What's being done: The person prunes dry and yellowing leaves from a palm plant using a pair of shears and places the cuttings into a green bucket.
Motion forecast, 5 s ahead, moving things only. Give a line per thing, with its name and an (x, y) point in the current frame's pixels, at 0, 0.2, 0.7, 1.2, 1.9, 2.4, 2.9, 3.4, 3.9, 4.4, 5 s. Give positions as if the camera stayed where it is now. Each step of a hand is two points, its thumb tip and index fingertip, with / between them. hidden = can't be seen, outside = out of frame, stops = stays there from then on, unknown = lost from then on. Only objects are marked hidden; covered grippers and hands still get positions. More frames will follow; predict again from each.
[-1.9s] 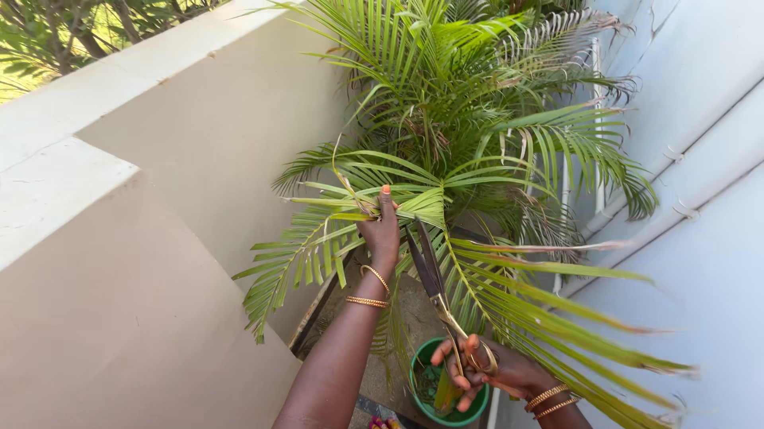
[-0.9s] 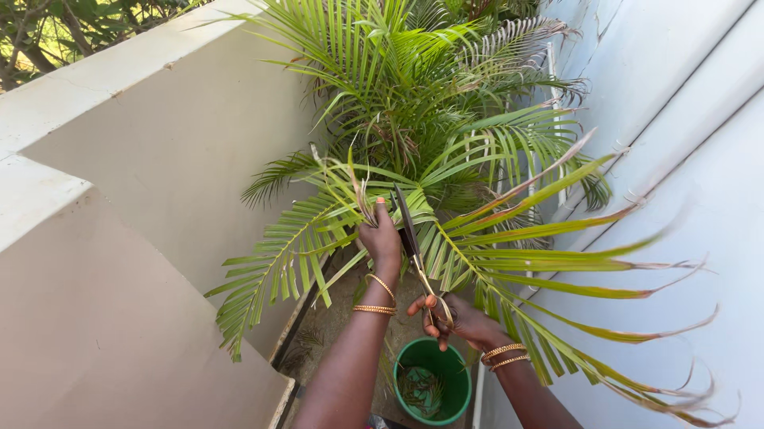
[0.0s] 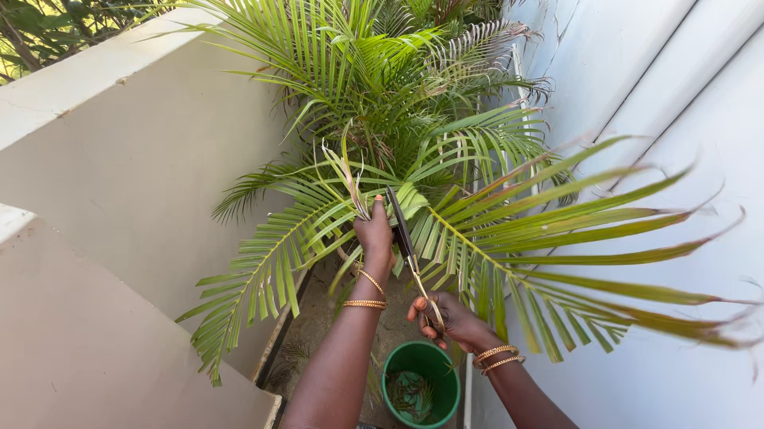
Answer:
shears with brass handles: (412, 260) (414, 261) (442, 259) (445, 252) (419, 231) (498, 260) (539, 285) (522, 310) (484, 326) (468, 368) (421, 397)
long arching palm frond: (489, 256) (562, 110) stops
bunch of dry leaf tips: (356, 197) (356, 195) (372, 174) (403, 200) (385, 185) (454, 184) (497, 239) (486, 286) (445, 296) (411, 311) (392, 364)
left hand: (377, 196)/(381, 215) (379, 197)/(382, 214) (393, 178)/(399, 202) (425, 208)/(418, 228) (389, 190)/(397, 215) (470, 191)/(466, 210) (520, 244)/(517, 258) (502, 298)/(497, 295) (450, 304)/(449, 324) (419, 314)/(417, 338) (395, 369)/(398, 393)
right hand: (417, 299)/(415, 320) (417, 299)/(416, 321) (438, 295)/(432, 312) (437, 291)/(429, 306) (402, 260)/(406, 282) (474, 282)/(470, 308) (514, 308)/(516, 332) (497, 330)/(498, 352) (459, 345)/(463, 369) (440, 386)/(441, 411) (403, 419)/outside

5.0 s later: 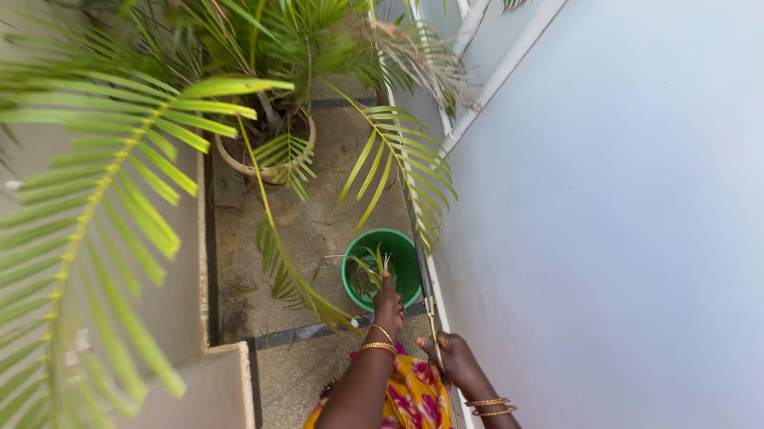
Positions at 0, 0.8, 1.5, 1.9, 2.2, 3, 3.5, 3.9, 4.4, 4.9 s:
shears with brass handles: (430, 304) (409, 300) (434, 310) (544, 232) (725, 187) outside outside outside hidden hidden
left hand: (383, 271)/(397, 291) (392, 275)/(396, 286) (381, 224)/(397, 221) (489, 23)/(490, 37) outside unknown
right hand: (419, 338)/(436, 359) (405, 318)/(416, 332) (415, 324)/(427, 340) (513, 302)/(520, 325) (650, 267)/(632, 302) outside outside/(692, 87) outside/(707, 92) unknown

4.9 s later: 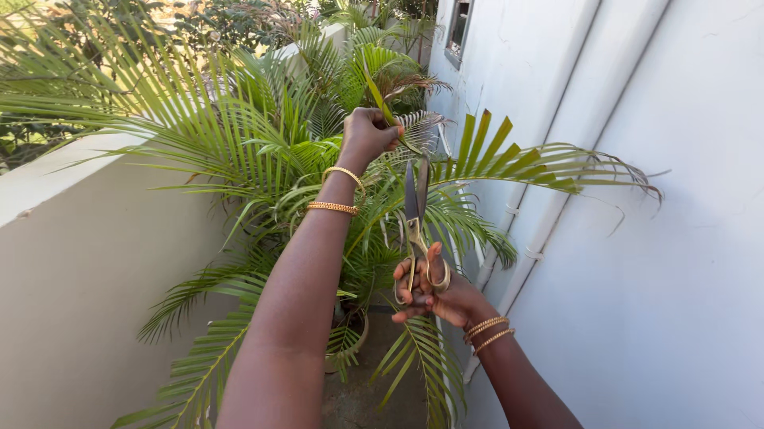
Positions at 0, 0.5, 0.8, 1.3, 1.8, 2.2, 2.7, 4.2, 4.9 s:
shears with brass handles: (413, 229) (425, 215) (426, 212) (426, 216) (441, 245) (500, 270) (554, 275) (569, 288) (566, 290)
long arching palm frond: (466, 178) (468, 186) (473, 180) (478, 181) (493, 175) (493, 175) (506, 168) (490, 251) (440, 250)
bunch of green and brown leaf tips: (378, 100) (395, 111) (396, 131) (389, 128) (392, 112) (475, 83) hidden (572, 244) (559, 311)
left hand: (400, 129)/(397, 127) (412, 136)/(410, 137) (415, 146)/(414, 140) (412, 146)/(411, 141) (408, 129)/(417, 133) (477, 102)/(483, 112) (518, 134)/(511, 143) (552, 267)/(545, 235) (520, 331)/(522, 309)
right hand: (440, 245)/(398, 279) (439, 229)/(412, 260) (434, 227)/(415, 258) (425, 236)/(417, 265) (433, 276)/(429, 301) (491, 302)/(481, 328) (554, 299)/(535, 327) (577, 328)/(544, 348) (556, 323)/(536, 348)

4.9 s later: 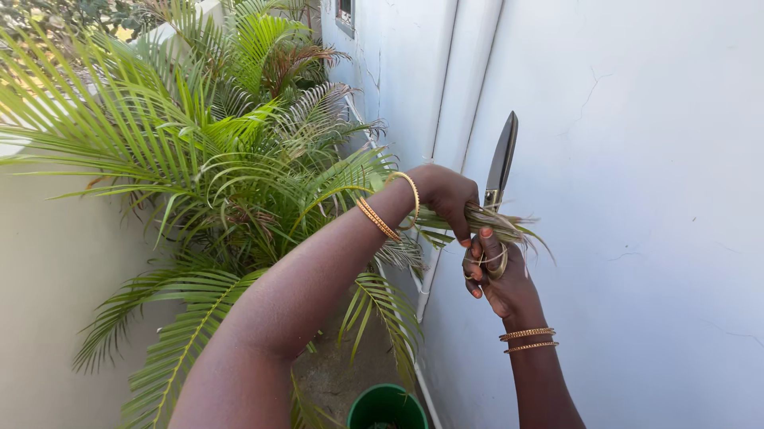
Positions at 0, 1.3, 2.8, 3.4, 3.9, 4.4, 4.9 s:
shears with brass handles: (492, 199) (238, 285) (145, 327) (167, 337) (165, 323) (146, 329) (140, 330)
long arching palm frond: (388, 191) (201, 176) (105, 232) (96, 237) (114, 239) stops
bunch of green and brown leaf tips: (492, 222) (127, 159) outside outside outside outside outside
left hand: (464, 244)/(464, 230) (139, 168)/(144, 163) outside outside (21, 321)/(9, 312) outside/(9, 320) outside/(5, 332)
right hand: (488, 225)/(478, 253) (305, 293)/(267, 358) (203, 322)/(207, 375) (212, 343)/(220, 379) (209, 333)/(220, 361) (182, 354)/(198, 369) (185, 361)/(191, 371)

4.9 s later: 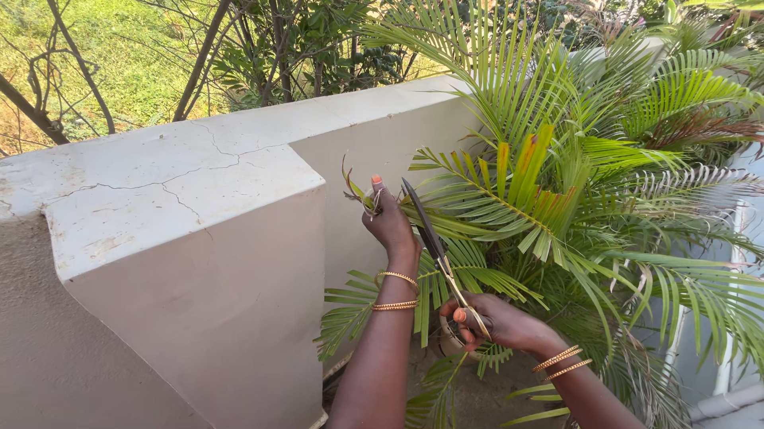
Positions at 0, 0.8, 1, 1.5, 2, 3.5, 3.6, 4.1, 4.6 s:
shears with brass handles: (442, 263) (447, 262) (447, 265) (455, 283) (508, 340) (605, 390) (614, 403) outside outside
long arching palm frond: (513, 207) (522, 207) (520, 209) (600, 249) (630, 262) outside stops
bunch of green and brown leaf tips: (368, 200) (377, 194) (375, 191) (388, 206) (426, 219) (476, 235) (481, 243) (531, 293) (557, 322)
left hand: (374, 181)/(391, 206) (383, 176)/(397, 192) (386, 176)/(398, 181) (399, 186)/(406, 211) (444, 196)/(449, 226) (492, 209)/(501, 245) (499, 217)/(507, 252) (561, 286)/(559, 315) (572, 310)/(568, 344)
right hand: (455, 314)/(443, 317) (453, 316)/(449, 316) (451, 319)/(445, 320) (451, 339)/(446, 331) (498, 413)/(476, 373) outside/(547, 422) outside/(551, 427) outside outside

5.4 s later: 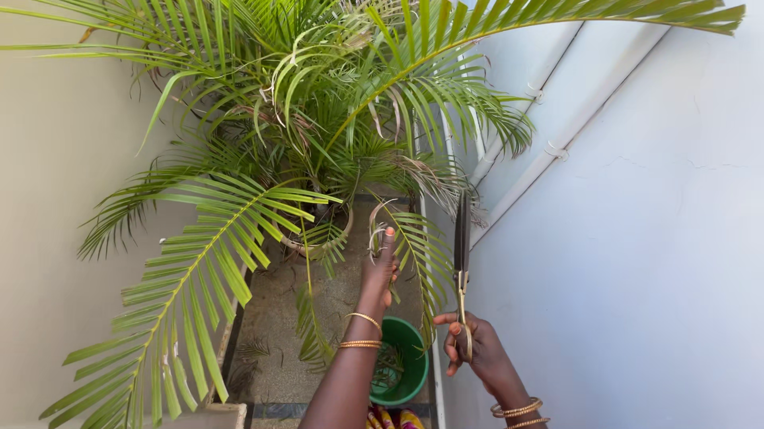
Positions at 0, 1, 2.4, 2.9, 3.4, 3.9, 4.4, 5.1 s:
shears with brass handles: (461, 280) (415, 367) (418, 387) (371, 360) (404, 356) (368, 321) (406, 251) (335, 193)
bunch of green and brown leaf tips: (378, 242) (388, 326) (377, 352) (377, 352) (377, 352) hidden hidden hidden
left hand: (390, 231)/(393, 251) (392, 327)/(393, 345) (362, 324)/(364, 323) (318, 279)/(321, 276) (326, 246)/(331, 249) (437, 229)/(437, 233) (310, 147)/(310, 142) (276, 117)/(262, 102)
right hand: (449, 320)/(436, 323) (408, 402)/(412, 412) (407, 394)/(413, 408) (378, 407)/(381, 418) (416, 383)/(422, 397) (399, 339)/(406, 355) (409, 275)/(403, 296) (337, 224)/(334, 242)

